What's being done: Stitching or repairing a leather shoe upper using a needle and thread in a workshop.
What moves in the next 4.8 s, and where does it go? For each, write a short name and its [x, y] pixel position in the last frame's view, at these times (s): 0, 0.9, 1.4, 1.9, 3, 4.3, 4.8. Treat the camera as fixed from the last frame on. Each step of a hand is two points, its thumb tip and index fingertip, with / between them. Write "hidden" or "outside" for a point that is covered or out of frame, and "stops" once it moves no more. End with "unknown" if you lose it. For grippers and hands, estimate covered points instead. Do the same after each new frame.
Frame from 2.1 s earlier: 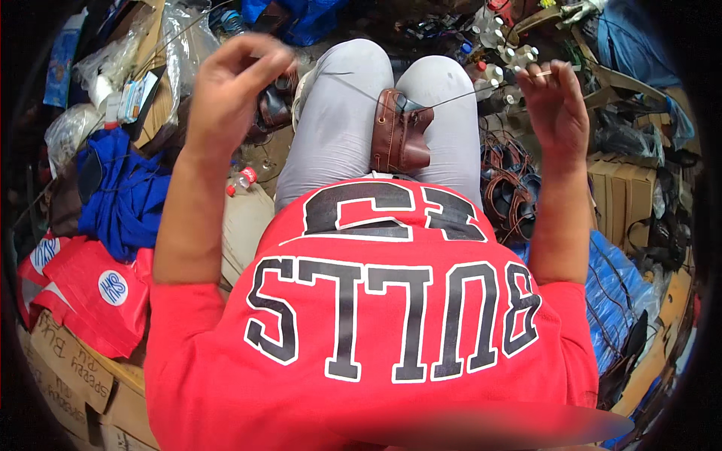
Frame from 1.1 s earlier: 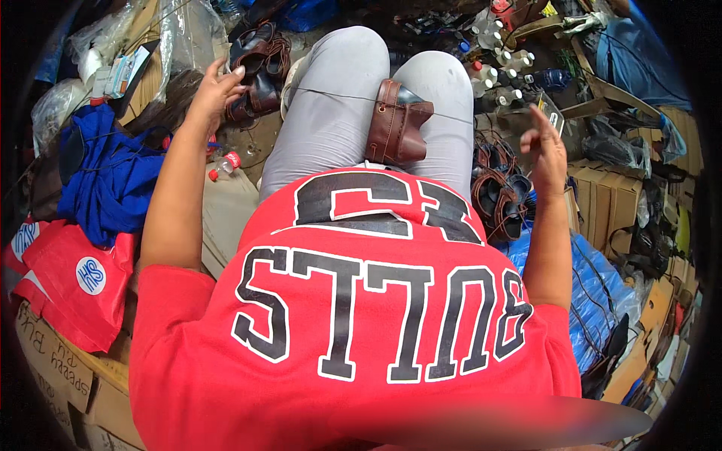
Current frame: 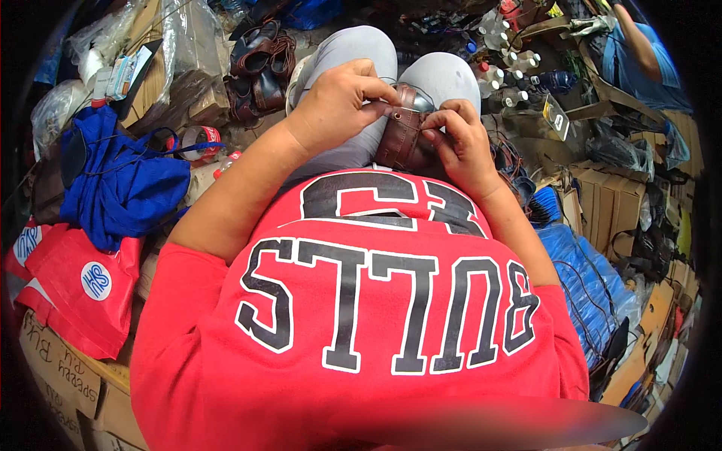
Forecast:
brown and navy leather shoe upper: [407, 130] [414, 142] [400, 90] [380, 88] [407, 128] [406, 129] [401, 131]
needles with dark thread: [404, 108] [429, 115] [459, 132] [356, 82] [404, 98] [372, 102] [357, 93]
left hand: [385, 108]/[398, 101] [414, 116]/[416, 115] [424, 156]/[421, 152] [423, 154]/[428, 150] [393, 101]/[390, 93] [357, 108]/[335, 107] [343, 91]/[314, 92]
right hand: [426, 136]/[428, 125] [429, 130]/[429, 120] [459, 134]/[458, 125] [409, 115]/[413, 111] [431, 133]/[432, 118] [430, 134]/[431, 130] [487, 163]/[485, 159]

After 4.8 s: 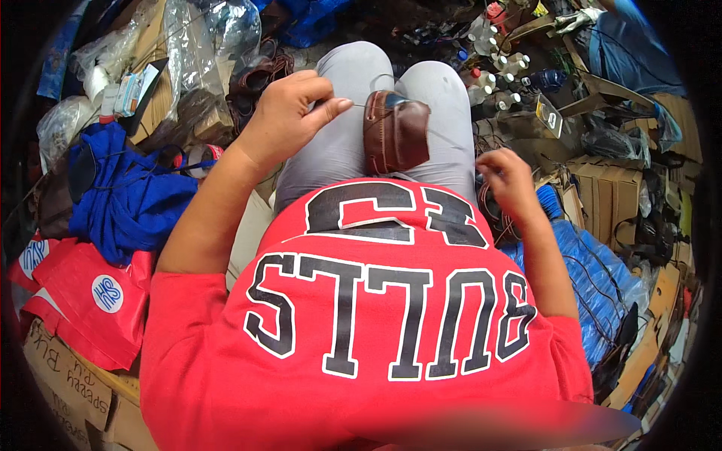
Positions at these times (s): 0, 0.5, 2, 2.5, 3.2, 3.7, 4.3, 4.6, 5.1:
brown and navy leather shoe upper: [396, 133] [396, 133] [416, 141] [417, 139] [412, 141] [403, 134] [415, 134] [423, 137] [428, 145]
needles with dark thread: [359, 106] [480, 120] [368, 74] [404, 120] [410, 112] [391, 113] [442, 128] [450, 141] [460, 127]
left hand: [347, 104]/[319, 106] [393, 71]/[408, 92] outside [385, 119]/[399, 111] [389, 111]/[398, 109] [372, 110]/[383, 107] [404, 132]/[409, 95] [413, 166]/[419, 99] [417, 174]/[423, 115]
right hand: [485, 165]/[483, 161] [565, 99]/[553, 104] [435, 133]/[435, 145] [433, 135]/[432, 143] [426, 135]/[424, 136] [439, 140]/[433, 129] [432, 135]/[434, 128] [433, 148]/[424, 138] [451, 163]/[452, 157]

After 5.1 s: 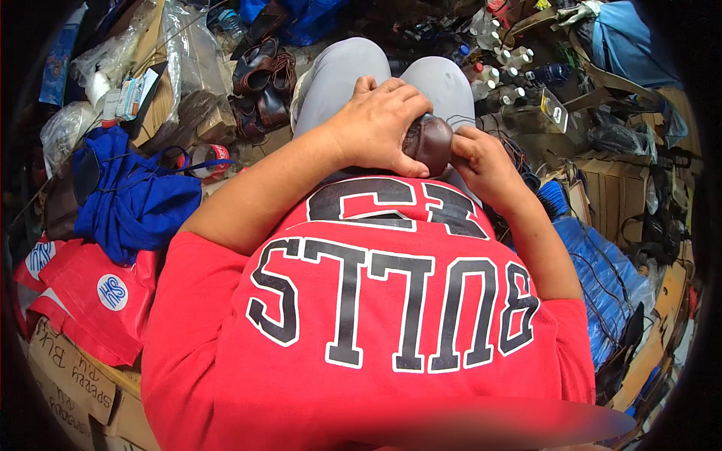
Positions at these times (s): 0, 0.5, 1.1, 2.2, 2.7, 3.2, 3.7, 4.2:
brown and navy leather shoe upper: [426, 141] [427, 137] [424, 131] [431, 145] [431, 145] [431, 145] [431, 145] [373, 92]
needles with dark thread: [460, 122] [463, 123] [465, 123] [489, 114] [531, 143] [574, 83] [464, 86] [312, 71]
left hand: [417, 171]/[423, 110] [423, 170]/[424, 105] [417, 163]/[422, 97] [577, 131]/[556, 127] [547, 132]/[521, 137] [563, 55]/[565, 70] [382, 5]/outside [228, 19]/[211, 18]
right hand: [452, 159]/[453, 153] [438, 151]/[430, 151] [540, 153]/[529, 145] [509, 156]/[498, 150] [585, 174]/[579, 164] [568, 81]/[573, 67] [558, 106]/[539, 94] [407, 129]/[412, 139]

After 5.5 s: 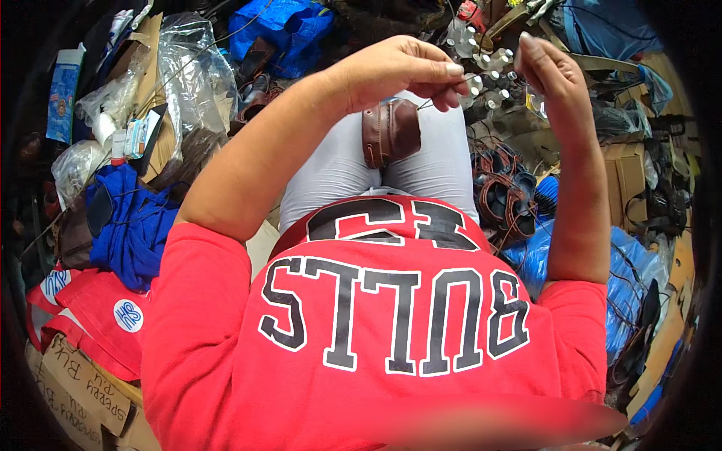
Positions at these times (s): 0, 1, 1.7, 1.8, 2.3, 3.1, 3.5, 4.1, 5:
brown and navy leather shoe upper: [390, 131] [390, 131] [390, 131] [390, 131] [390, 131] [390, 131] [390, 131] [371, 88] [379, 115]
needles with dark thread: [474, 76] [334, 76] [280, 93] [268, 96] [414, 63] [395, 94] [321, 102] [304, 82] [389, 84]
red-handled scissors: hidden hidden hidden hidden hidden outside outside outside [462, 112]
left hand: [461, 72]/[468, 87] [230, 15]/[236, 24] [147, 46]/[152, 52] [121, 41]/[134, 47] outside [373, 41]/[385, 61] [272, 94]/[276, 94] [373, 101]/[377, 73] [385, 72]/[382, 68]
right hand: [523, 41]/[514, 62] [502, 124]/[510, 151] [462, 158]/[456, 181] [491, 139]/[476, 166] [446, 97]/[426, 127] outside outside outside [485, 154]/[486, 117]

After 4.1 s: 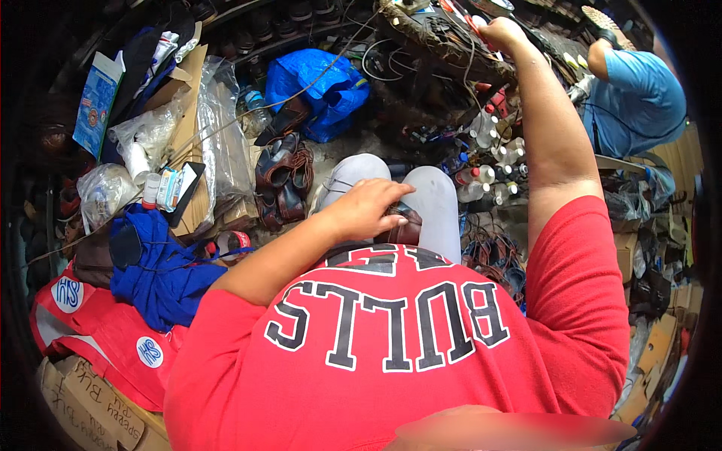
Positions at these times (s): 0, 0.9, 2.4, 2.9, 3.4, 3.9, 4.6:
needles with dark thread: [341, 183] [415, 206] [340, 109] [321, 156] [399, 176] [359, 186] [142, 139]
red-handled scissors: [474, 27] [470, 247] [533, 92] [475, 34] [471, 48] stops
left hand: [398, 214]/[406, 188] [413, 195]/[412, 190] [346, 118]/[342, 112] [318, 159]/[317, 157] [393, 174]/[392, 167] [344, 190]/[341, 184] [144, 139]/[140, 139]
right hand: [475, 32]/[488, 44] [481, 274]/[490, 240] [532, 95]/[528, 92] [485, 36]/[498, 39] [401, 183]/[396, 170] [373, 189]/[366, 178] [422, 178]/[418, 175]

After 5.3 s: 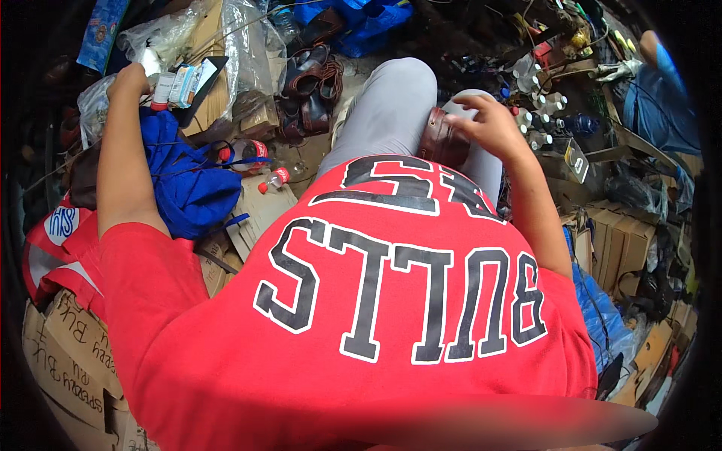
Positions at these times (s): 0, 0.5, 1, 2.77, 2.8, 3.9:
brown and navy leather shoe upper: [446, 139] [459, 146] [484, 153] [525, 268] [527, 265] hidden
left hand: [137, 88]/[138, 76] [254, 38]/[246, 27] [445, 85]/[444, 70] [371, 109]/[374, 94] [368, 105]/[371, 91] [391, 108]/[396, 98]
right hand: [450, 123]/[454, 101] [465, 180]/[475, 141] [502, 221]/[538, 178] [533, 281]/[540, 265] [536, 282]/[542, 267] [537, 162]/[541, 148]

